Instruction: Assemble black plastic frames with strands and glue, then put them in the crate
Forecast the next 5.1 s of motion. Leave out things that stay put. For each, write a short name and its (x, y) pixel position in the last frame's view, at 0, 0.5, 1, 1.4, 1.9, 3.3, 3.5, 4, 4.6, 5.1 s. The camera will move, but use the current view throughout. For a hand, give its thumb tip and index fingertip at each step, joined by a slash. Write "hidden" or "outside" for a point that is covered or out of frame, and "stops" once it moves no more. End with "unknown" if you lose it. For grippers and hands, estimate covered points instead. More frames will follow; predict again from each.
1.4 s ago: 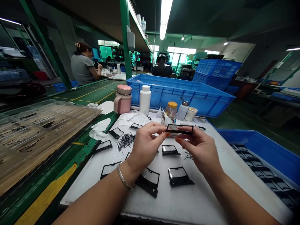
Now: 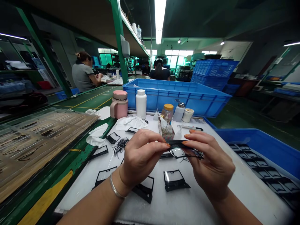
black plastic frame with clear window: (180, 148) (178, 138) (177, 137) (177, 138) (182, 137) (170, 141) (171, 142) (174, 145) (179, 146) (174, 138)
left hand: (164, 147)/(171, 148) (168, 143)/(167, 142) (169, 143)/(166, 142) (167, 142)/(165, 144) (166, 139)/(167, 133) (161, 139)/(162, 126) (162, 140)/(164, 126) (164, 140)/(166, 126) (163, 147)/(177, 135) (165, 141)/(171, 135)
right hand: (184, 148)/(184, 144) (179, 145)/(178, 141) (179, 142)/(178, 142) (178, 142)/(177, 144) (182, 141)/(183, 139) (182, 136)/(183, 143) (182, 136)/(179, 146) (181, 138)/(183, 150) (184, 138)/(187, 148) (184, 136)/(180, 140)

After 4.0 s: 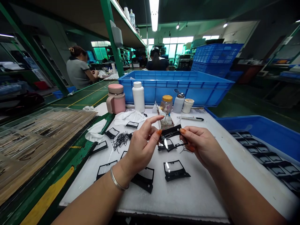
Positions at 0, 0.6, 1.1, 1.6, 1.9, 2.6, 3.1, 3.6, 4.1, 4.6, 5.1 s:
black plastic frame with clear window: (172, 136) (176, 137) (171, 129) (168, 128) (167, 128) (160, 123) (161, 123) (163, 126) (166, 129) stops
small white glue squeeze bottle: (176, 125) (176, 125) (176, 125) (176, 125) (176, 125) (176, 125) (193, 119) (214, 113) (193, 134) (189, 134) (189, 135)
left hand: (161, 131)/(163, 117) (160, 138)/(175, 125) (163, 132)/(169, 126) (169, 135)/(171, 130) (170, 138)/(174, 137) (161, 128)/(163, 131) (162, 130)/(166, 132) (164, 131)/(167, 135) (167, 135)/(171, 140) stops
right hand: (180, 129)/(182, 140) (182, 128)/(185, 138) (182, 126)/(179, 131) (177, 130)/(175, 136) (176, 131)/(175, 138) (193, 118)/(192, 114) (175, 127)/(178, 126) (214, 115)/(214, 113) (190, 137)/(193, 130) (186, 138)/(189, 131) (186, 137)/(190, 132)

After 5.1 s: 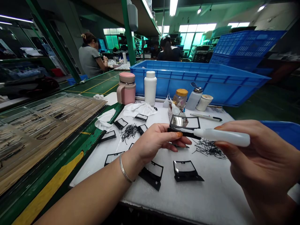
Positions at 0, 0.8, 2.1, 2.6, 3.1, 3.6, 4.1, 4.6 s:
small white glue squeeze bottle: (222, 136) (222, 136) (245, 138) (243, 138) (242, 138) (242, 139) (242, 139) (247, 140)
right hand: (212, 139)/(220, 133) (211, 139)/(220, 135) (229, 139)/(237, 135) (228, 139)/(236, 134) (227, 139)/(236, 135) (226, 139)/(234, 135) (227, 138)/(234, 135) (233, 142)/(238, 137)

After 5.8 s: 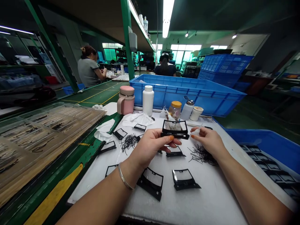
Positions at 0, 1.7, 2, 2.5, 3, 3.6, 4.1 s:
black plastic frame with clear window: (175, 129) (176, 130) (179, 133) (179, 134) (178, 133) (178, 132) (164, 120)
thin metal rod: hidden (211, 122) (193, 128) (186, 130) (197, 130) (211, 124) (188, 121)
left hand: (176, 136)/(179, 140) (176, 137)/(179, 142) (179, 139)/(182, 144) (180, 140)/(183, 145) (179, 139)/(181, 145) (178, 139)/(181, 144) (165, 126)/(167, 128)
right hand: (191, 135)/(192, 131) (242, 108)/(232, 116) (210, 119)/(206, 121) (205, 121)/(201, 122) (217, 117)/(214, 121) (236, 109)/(230, 116) (200, 112)/(196, 114)

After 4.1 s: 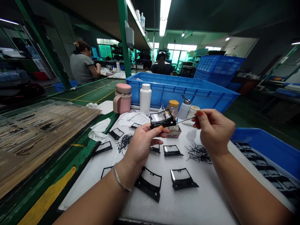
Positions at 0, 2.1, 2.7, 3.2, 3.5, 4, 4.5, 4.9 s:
black plastic frame with clear window: (162, 119) (256, 173) (255, 172) (258, 170) hidden hidden hidden hidden
black plastic frame with clear window: (207, 141) (207, 141) (207, 141) (207, 141) (207, 141) (220, 132) (183, 133) (175, 125)
right hand: (198, 112)/(195, 114) (257, 168)/(255, 171) (257, 167)/(258, 170) (273, 158)/(273, 159) (224, 147)/(222, 140) (227, 140)/(223, 140) (180, 143)/(175, 141) (201, 131)/(202, 123)

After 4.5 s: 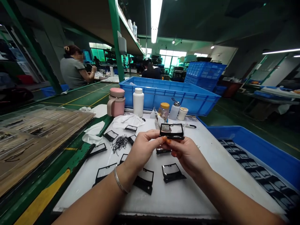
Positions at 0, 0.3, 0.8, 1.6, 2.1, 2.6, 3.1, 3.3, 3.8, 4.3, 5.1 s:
black plastic frame with clear window: (172, 131) (165, 124) (166, 127) (170, 132) (172, 133) (171, 133) (171, 133) (171, 133) (172, 133) (171, 133) (170, 131)
small white glue squeeze bottle: (181, 132) (181, 132) (194, 122) (198, 134) (194, 135) (194, 136) (194, 136) (194, 136) (194, 136) (194, 136) (206, 136)
left hand: (169, 137)/(173, 134) (161, 129)/(164, 131) (161, 131)/(162, 136) (165, 135)/(165, 142) (165, 137)/(166, 143) (166, 137)/(165, 143) (166, 137)/(165, 143) (166, 137)/(166, 143) (166, 137)/(165, 143) (166, 137)/(165, 143) (164, 135)/(163, 143)
right hand: (167, 139)/(164, 138) (187, 129)/(189, 122) (190, 121)/(189, 118) (191, 136)/(195, 129) (187, 137)/(191, 130) (188, 138)/(191, 131) (187, 138)/(191, 131) (187, 139)/(190, 132) (187, 139)/(191, 131) (187, 139)/(191, 132) (200, 136)/(201, 132)

